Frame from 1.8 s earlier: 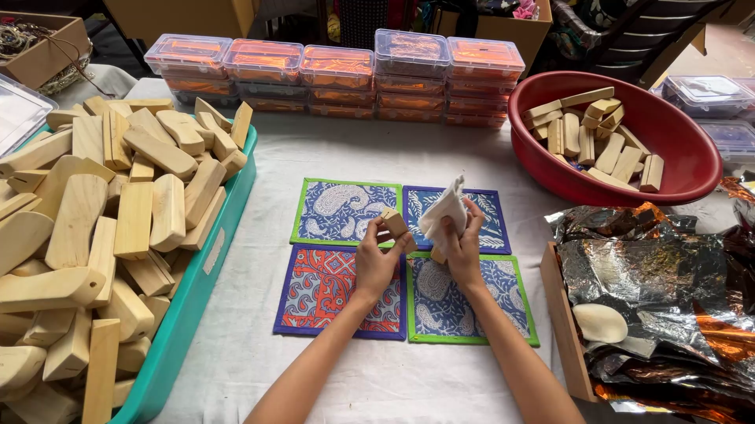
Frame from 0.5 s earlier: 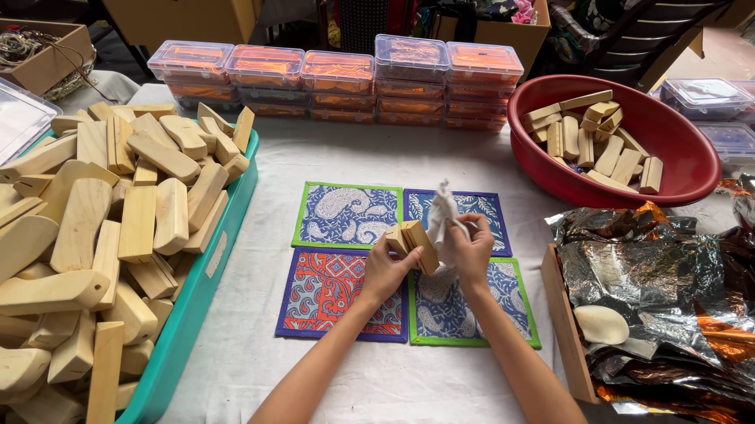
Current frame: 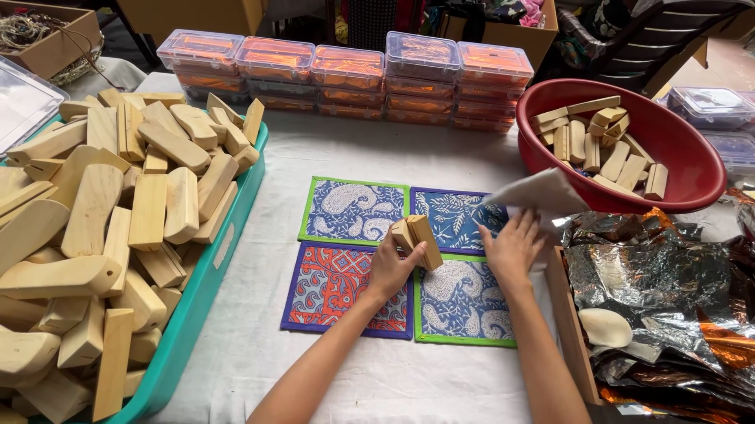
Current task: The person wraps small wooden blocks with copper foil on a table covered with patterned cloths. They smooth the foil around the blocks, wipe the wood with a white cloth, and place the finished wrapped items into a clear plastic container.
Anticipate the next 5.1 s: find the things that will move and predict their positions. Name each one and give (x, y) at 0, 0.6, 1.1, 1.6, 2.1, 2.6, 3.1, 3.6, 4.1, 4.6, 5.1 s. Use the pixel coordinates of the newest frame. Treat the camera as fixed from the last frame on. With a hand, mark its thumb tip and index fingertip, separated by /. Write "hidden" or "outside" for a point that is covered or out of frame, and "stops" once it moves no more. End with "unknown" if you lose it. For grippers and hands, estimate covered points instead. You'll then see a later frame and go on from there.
small wooden block: (405, 237) (405, 236) (411, 233) (401, 214) (412, 219) (418, 228) (418, 229) (439, 249) stops
small wooden block: (425, 241) (425, 240) (430, 243) (453, 230) (427, 224) (429, 231) (428, 233) (440, 257) stops
left hand: (426, 244)/(407, 222) (423, 242)/(404, 221) (429, 250)/(409, 226) (414, 231)/(390, 206) (419, 235)/(404, 207) (428, 246)/(415, 208) (421, 249)/(413, 212) (432, 267)/(431, 233) (430, 261)/(423, 235) (425, 262)/(425, 238) (424, 263)/(427, 237)
right hand: (481, 225)/(525, 198) (439, 231)/(433, 218) (431, 238)/(427, 227) (445, 245)/(447, 216) (434, 230)/(433, 209) (438, 228)/(428, 217) (443, 232)/(429, 215) (489, 203)/(509, 189) (444, 262)/(444, 233) (446, 271)/(445, 239) (451, 264)/(450, 235)

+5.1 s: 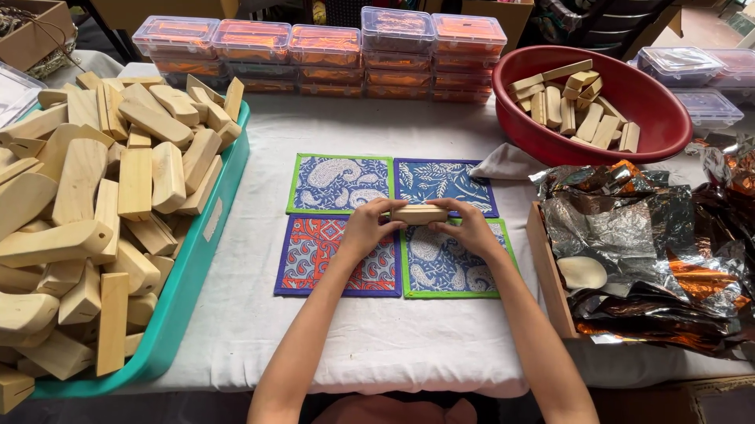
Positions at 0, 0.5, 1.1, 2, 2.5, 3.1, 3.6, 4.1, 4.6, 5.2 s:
small wooden block: (419, 210) (420, 207) (421, 210) (419, 211) (418, 211) (420, 211) (420, 210) (418, 211) (419, 209) (336, 158)
small wooden block: (419, 217) (420, 216) (421, 219) (419, 220) (418, 220) (420, 221) (420, 219) (418, 220) (419, 219) (344, 162)
copper foil sheet: (603, 224) (603, 224) (603, 224) (603, 224) (603, 224) (605, 234) (608, 219) (631, 211) (706, 75) (379, 203)
left hand: (404, 226)/(406, 201) (400, 226)/(401, 199) (408, 232)/(403, 199) (406, 233)/(402, 203) (406, 232)/(402, 202) (407, 232)/(403, 203) (407, 232)/(402, 202) (406, 232)/(401, 203) (406, 231)/(400, 203) (340, 181)/(318, 165)
right hand: (430, 226)/(428, 199) (433, 225)/(433, 197) (431, 236)/(432, 199) (430, 236)/(433, 203) (544, 190)/(554, 191) (576, 223)/(592, 227) (603, 205)/(612, 211) (667, 158)/(678, 167) outside (441, 198)/(451, 172)

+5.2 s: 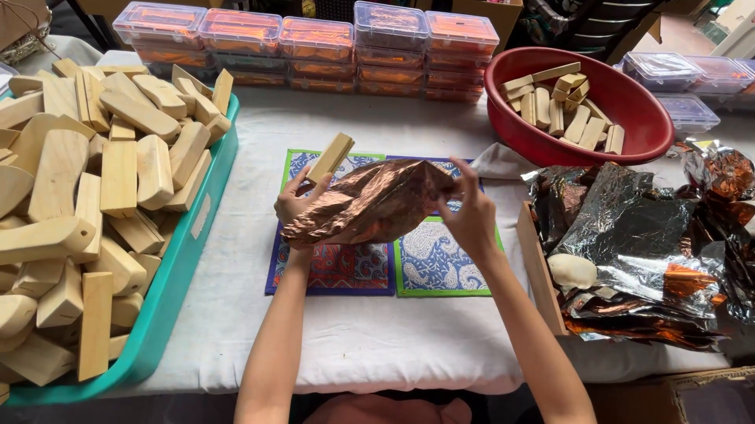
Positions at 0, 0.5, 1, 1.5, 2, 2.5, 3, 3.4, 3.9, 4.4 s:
small wooden block: (328, 157) (310, 145) (376, 154) (421, 221) (420, 222) (427, 222) (430, 222) (422, 222) (416, 219) hidden
small wooden block: (336, 160) (319, 147) (381, 160) (421, 229) (420, 230) (427, 230) (430, 229) (422, 227) hidden hidden
copper foil sheet: (372, 203) (420, 182) (407, 199) stops
left hand: (332, 180)/(310, 163) (315, 166)/(296, 163) (367, 178)/(347, 158) (407, 240)/(405, 213) (404, 243)/(400, 212) (421, 258)/(411, 249) (420, 237)/(411, 233) (406, 239)/(408, 215) (405, 230)/(403, 216) (406, 223)/(400, 206)
right hand: (435, 198)/(445, 172) (448, 196)/(443, 194) (424, 251)/(443, 238) (431, 245)/(435, 211) (432, 246)/(434, 211) (432, 245)/(433, 212) (429, 257)/(431, 213) (431, 245)/(430, 213) (428, 230)/(426, 217) (432, 222)/(433, 222)

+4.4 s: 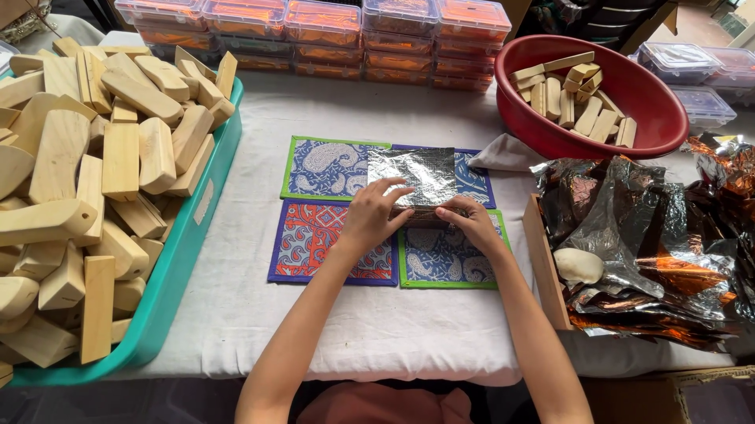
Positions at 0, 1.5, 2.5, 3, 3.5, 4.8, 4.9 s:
copper foil sheet: (413, 185) (415, 185) (412, 197) (414, 198) (416, 201) (424, 213) (424, 213)
left hand: (411, 214)/(405, 197) (411, 205)/(382, 161) (409, 228)/(402, 203) (408, 232)/(399, 212) (412, 225)/(396, 202) (420, 225)/(406, 209) (419, 224)/(404, 207)
right hand: (437, 213)/(437, 213) (425, 225)/(424, 194) (422, 236)/(422, 205) (426, 229)/(438, 203) (426, 224)/(434, 202) (428, 233)/(431, 205) (429, 232)/(431, 206)

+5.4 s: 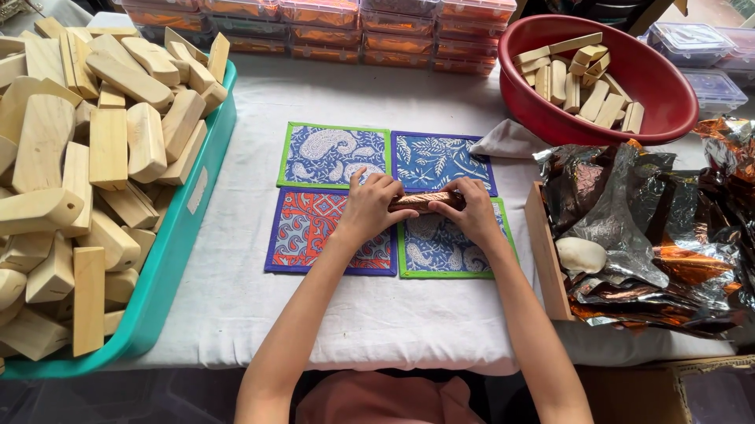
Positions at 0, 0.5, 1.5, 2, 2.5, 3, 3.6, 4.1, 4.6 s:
copper foil sheet: (422, 201) (419, 208) (430, 179) (429, 185) (421, 202) (429, 205) (429, 211) (423, 189) (420, 179)
left hand: (416, 217)/(400, 198) (415, 211)/(401, 195) (422, 194)/(395, 172) (438, 211)/(421, 178) (410, 180)/(404, 165) (422, 214)/(421, 194) (412, 203)/(426, 196) (400, 193)/(404, 179) (408, 198)/(404, 176)
right hand: (431, 207)/(445, 193) (435, 197)/(438, 191) (445, 190)/(440, 178) (447, 189)/(440, 180) (430, 203)/(431, 192) (434, 201)/(433, 192) (440, 197)/(440, 193) (467, 181)/(470, 193) (466, 180)/(461, 169)

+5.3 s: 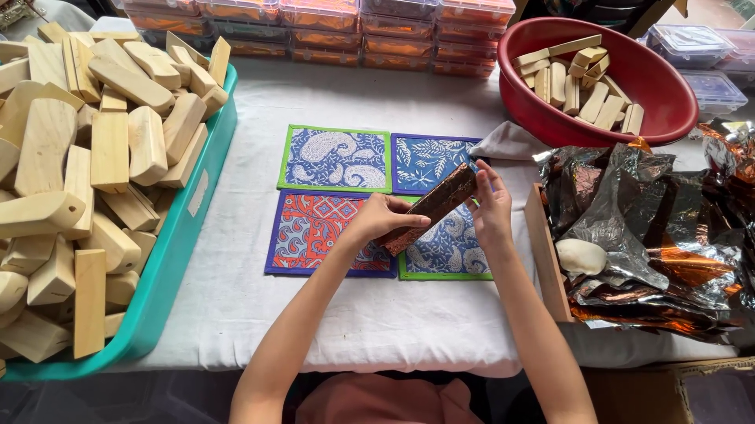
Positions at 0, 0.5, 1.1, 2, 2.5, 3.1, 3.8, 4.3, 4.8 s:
copper foil sheet: (429, 208) (361, 147) (342, 146) (346, 148) (354, 138) (340, 140) (415, 166) (428, 176) (430, 178)
left hand: (425, 225)/(417, 217) (362, 167)/(348, 160) (345, 153)/(325, 146) (323, 137)/(314, 124) (348, 157)/(328, 137) (336, 148)/(319, 129) (399, 175)/(399, 139) (411, 185)/(418, 158) (413, 187)/(419, 160)
right hand: (490, 175)/(479, 164) (501, 171)/(472, 174) (495, 169)/(463, 174) (489, 173)/(459, 178) (445, 189)/(436, 186) (436, 194)/(433, 189) unknown

